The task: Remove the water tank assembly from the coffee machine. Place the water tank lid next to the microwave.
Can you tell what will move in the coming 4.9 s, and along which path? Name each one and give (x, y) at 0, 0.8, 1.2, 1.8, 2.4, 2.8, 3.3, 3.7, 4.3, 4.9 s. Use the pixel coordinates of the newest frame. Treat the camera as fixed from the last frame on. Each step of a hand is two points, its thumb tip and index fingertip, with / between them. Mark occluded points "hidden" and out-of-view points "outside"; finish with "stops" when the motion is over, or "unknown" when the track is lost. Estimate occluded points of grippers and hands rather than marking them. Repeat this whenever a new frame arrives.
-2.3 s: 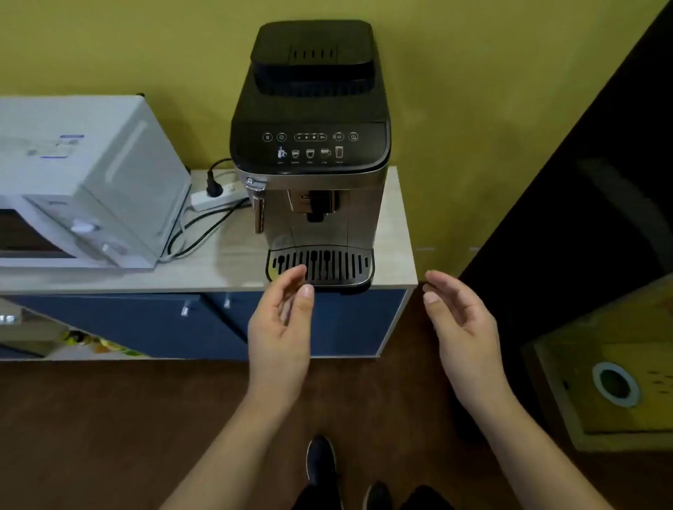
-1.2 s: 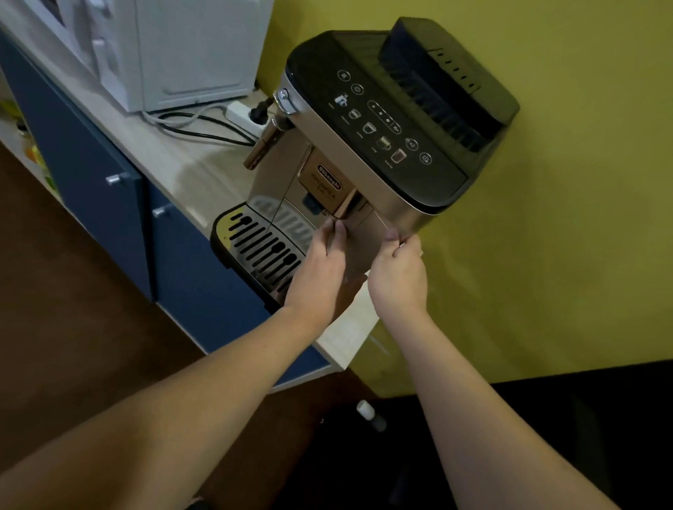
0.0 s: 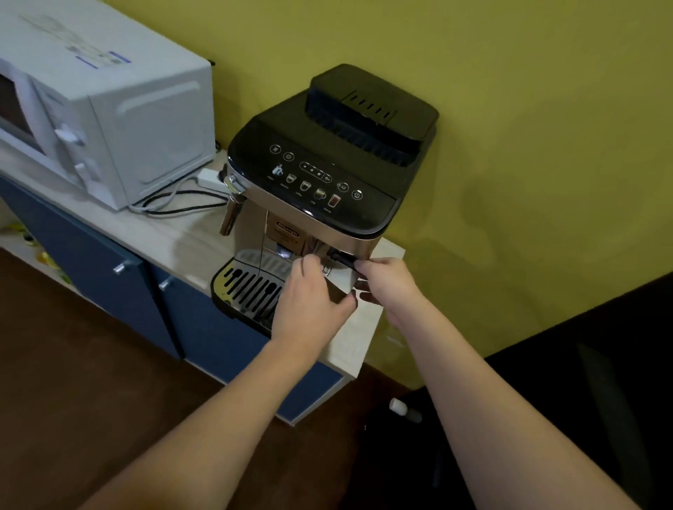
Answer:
clear water tank with silver front: (342, 279) (320, 323) (300, 364) (427, 331) (392, 291) (376, 316) stops
long transparent tank lid: (343, 258) (332, 284) (314, 330) (443, 303) (403, 269) (407, 261) (483, 200) outside (160, 173) (216, 211)
left hand: (353, 290)/(322, 258) (328, 361)/(291, 323) (293, 449)/(255, 394) (421, 413)/(391, 360) (400, 329)/(368, 299) (411, 270)/(399, 268) (481, 210)/(471, 220) outside (137, 180)/(122, 178) (193, 200)/(193, 207)
right hand: (355, 264)/(351, 269) (343, 288)/(348, 286) (318, 333)/(316, 329) (445, 312)/(445, 314) (405, 275)/(411, 279) (425, 272)/(426, 263) (503, 200)/(499, 199) outside (161, 174)/(155, 179) (199, 224)/(193, 219)

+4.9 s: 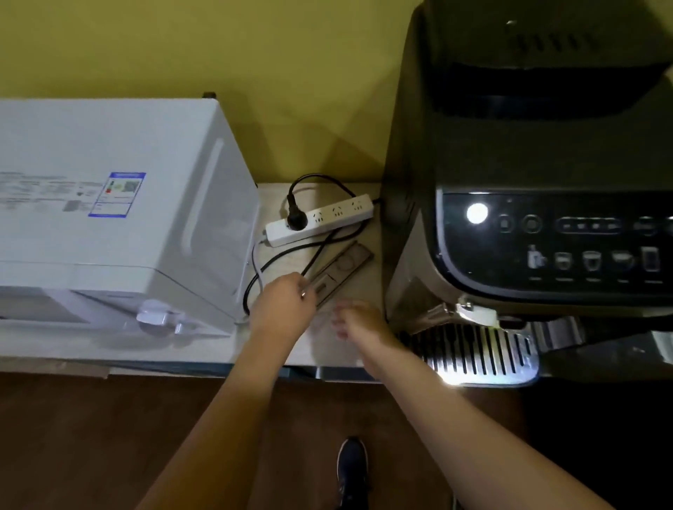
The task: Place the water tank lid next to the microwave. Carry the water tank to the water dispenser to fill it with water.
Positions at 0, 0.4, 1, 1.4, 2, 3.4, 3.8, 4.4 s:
clear water tank with silver front: (626, 355) (626, 355) (641, 272) (637, 283) outside outside outside outside
long transparent tank lid: (331, 278) (323, 315) (323, 315) (323, 315) (323, 315) hidden hidden hidden
left hand: (309, 286)/(308, 290) (475, 386)/(467, 393) outside/(640, 317) outside/(650, 331) outside unknown
right hand: (335, 310)/(327, 309) (505, 403)/(482, 375) outside outside/(618, 270) outside outside outside outside

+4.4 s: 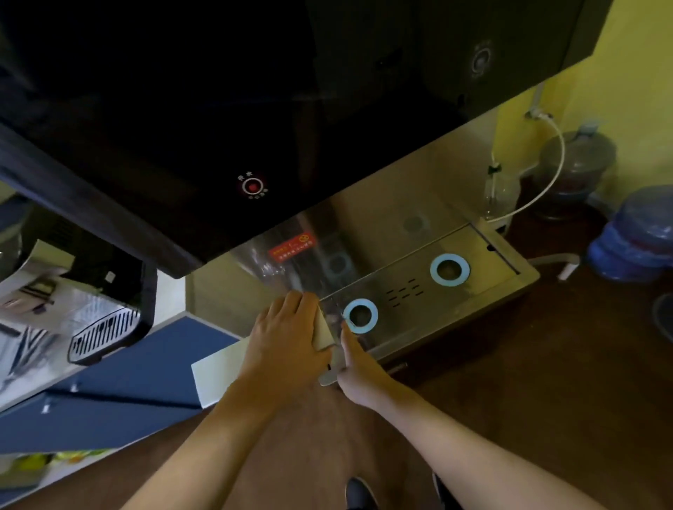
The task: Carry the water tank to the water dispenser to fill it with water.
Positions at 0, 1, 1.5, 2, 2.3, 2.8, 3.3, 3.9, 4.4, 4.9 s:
clear water tank with silver front: (300, 310) (318, 298) (404, 257) (454, 202) stops
left hand: (331, 341)/(319, 310) (351, 328)/(342, 294) (404, 287)/(362, 257) (450, 232)/(408, 218) (452, 220)/(401, 208) (448, 219)/(396, 211) (450, 220)/(400, 212) (447, 220)/(401, 214) (448, 219)/(402, 215) (449, 223)/(406, 217)
right hand: (338, 358)/(342, 327) (356, 357)/(359, 304) (449, 293)/(438, 227) (524, 171)/(501, 124) (513, 140)/(503, 49) (503, 145)/(499, 51) (505, 144)/(508, 46) (503, 146)/(503, 48) stops

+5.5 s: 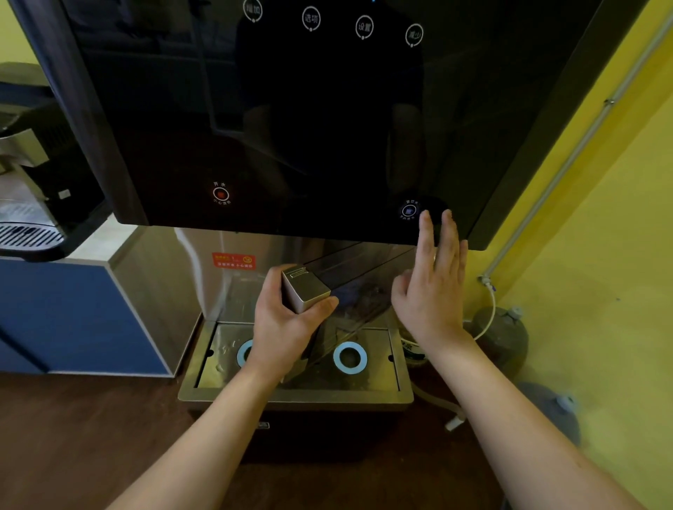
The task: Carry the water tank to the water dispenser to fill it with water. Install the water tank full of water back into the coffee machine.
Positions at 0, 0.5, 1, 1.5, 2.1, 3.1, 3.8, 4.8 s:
clear water tank with silver front: (347, 289) (294, 322) (62, 344) outside (64, 171) (93, 180) stops
left hand: (335, 299)/(311, 276) (272, 324)/(252, 291) (11, 359)/(6, 316) outside (43, 188)/(23, 181) outside outside outside
right hand: (406, 272)/(426, 216) (320, 324)/(316, 269) (91, 347)/(93, 289) outside (87, 166)/(62, 161) outside outside outside

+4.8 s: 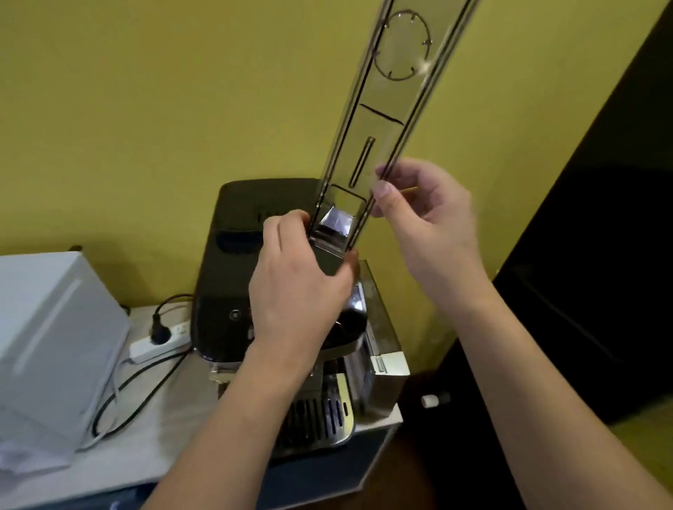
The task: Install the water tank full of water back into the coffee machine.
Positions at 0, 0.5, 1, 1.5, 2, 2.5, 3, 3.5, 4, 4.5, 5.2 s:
clear water tank with silver front: (381, 342) (381, 342) (381, 342) (381, 342) (381, 342) (381, 342) (381, 342) (438, 303) (499, 343) outside outside
long transparent tank lid: (381, 116) (406, 273) (383, 297) (381, 295) (380, 297) (380, 299) (380, 300) (377, 303) (411, 325) (405, 453) (381, 435)
left hand: (355, 252)/(308, 213) (432, 319)/(399, 315) (407, 331)/(377, 333) (404, 333)/(369, 330) (402, 337)/(370, 333) (402, 339)/(366, 334) (401, 336)/(374, 338) (400, 339)/(375, 341) (439, 390)/(398, 372) outside outside
right hand: (374, 183)/(373, 171) (408, 274)/(411, 293) (385, 298)/(400, 300) (384, 295)/(389, 298) (383, 298)/(388, 300) (391, 303)/(392, 303) (390, 306)/(391, 308) (385, 305)/(382, 309) (411, 327)/(417, 343) (405, 447)/(419, 480) (373, 415)/(382, 438)

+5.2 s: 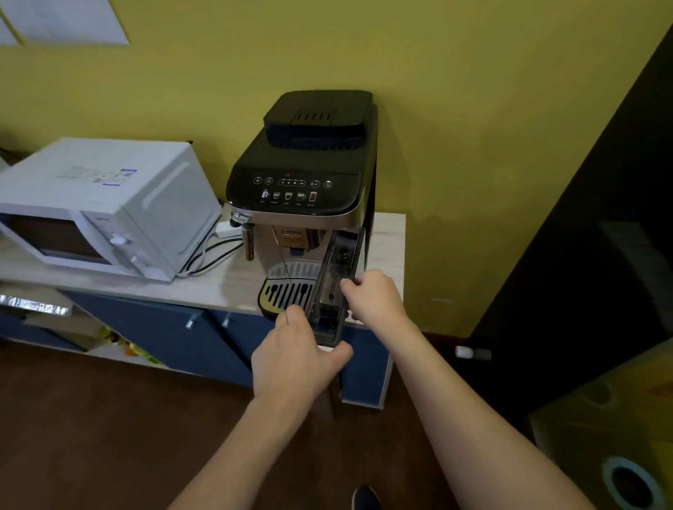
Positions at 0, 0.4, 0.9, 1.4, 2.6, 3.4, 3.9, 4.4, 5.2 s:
clear water tank with silver front: (333, 300) (337, 284) (337, 279) (337, 280) (345, 265) (347, 259) (339, 273) (342, 264) (347, 253)
long transparent tank lid: (335, 284) (338, 269) (339, 263) (339, 264) (345, 250) (347, 244) (343, 244) hidden hidden
left hand: (344, 337)/(308, 324) (350, 308)/(315, 298) (350, 297)/(316, 287) (350, 295)/(317, 285) (356, 263)/(321, 253) (358, 254)/(322, 244) (324, 274)/(321, 261) (330, 253)/(327, 256) (335, 244)/(331, 252)
right hand: (343, 279)/(347, 299) (350, 263)/(347, 278) (350, 255)/(342, 261) (352, 254)/(344, 254) (358, 238)/(362, 229) (361, 230)/(365, 222) (339, 285)/(357, 245) (344, 258)/(361, 222) (357, 235)/(366, 214)

